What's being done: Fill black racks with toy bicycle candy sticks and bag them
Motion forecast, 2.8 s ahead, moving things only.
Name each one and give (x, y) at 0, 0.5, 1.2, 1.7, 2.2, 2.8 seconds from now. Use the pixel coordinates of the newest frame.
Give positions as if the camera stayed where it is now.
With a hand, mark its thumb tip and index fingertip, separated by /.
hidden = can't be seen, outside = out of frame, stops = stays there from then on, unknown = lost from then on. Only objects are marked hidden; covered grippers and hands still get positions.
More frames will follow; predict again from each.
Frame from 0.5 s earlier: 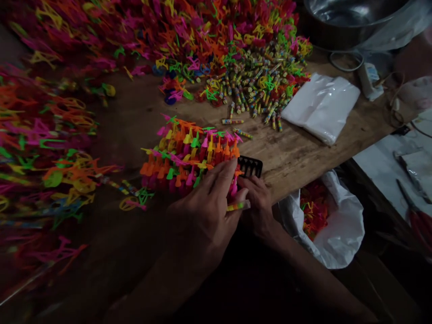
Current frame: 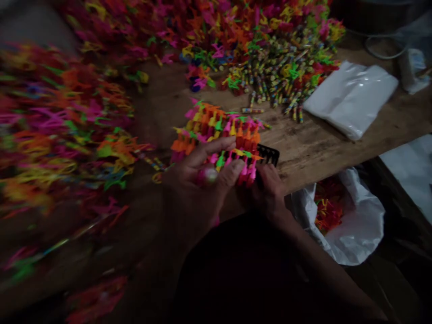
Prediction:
pink toy bicycle candy stick: (209, 180) (154, 314) (217, 237) (262, 216) (293, 155) (262, 144)
left hand: (245, 162)/(236, 143) (131, 244)/(201, 235) (213, 262)/(211, 246) (243, 221)/(257, 193) (254, 128)/(268, 95) (248, 125)/(258, 123)
right hand: (254, 178)/(248, 166) (176, 291)/(149, 287) (227, 249)/(225, 245) (255, 237)/(241, 232) (277, 164)/(275, 164) (260, 148)/(256, 154)

